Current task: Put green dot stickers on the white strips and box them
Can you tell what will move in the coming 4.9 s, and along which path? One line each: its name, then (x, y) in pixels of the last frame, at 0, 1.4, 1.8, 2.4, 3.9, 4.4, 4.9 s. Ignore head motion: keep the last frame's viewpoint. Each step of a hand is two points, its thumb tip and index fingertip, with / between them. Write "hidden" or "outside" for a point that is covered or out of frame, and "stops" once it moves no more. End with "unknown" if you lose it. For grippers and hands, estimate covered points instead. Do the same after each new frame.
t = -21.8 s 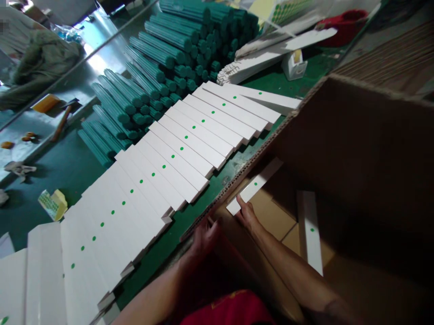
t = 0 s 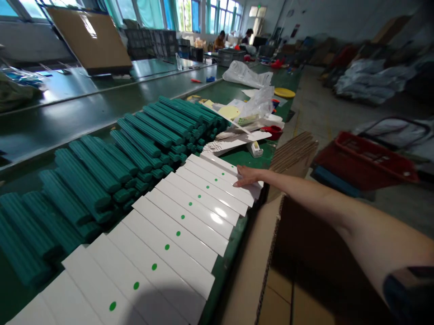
white strip box with green dot: (223, 173) (223, 171) (222, 167) (314, 150) (273, 305) (269, 300) (258, 290)
white strip box with green dot: (229, 167) (228, 165) (228, 159) (328, 123) (287, 307) (292, 312) (298, 318)
right hand: (234, 186)/(234, 169) (232, 185)/(230, 167) (236, 178)/(233, 160) (370, 198)/(393, 129) (273, 304)/(289, 301) unknown

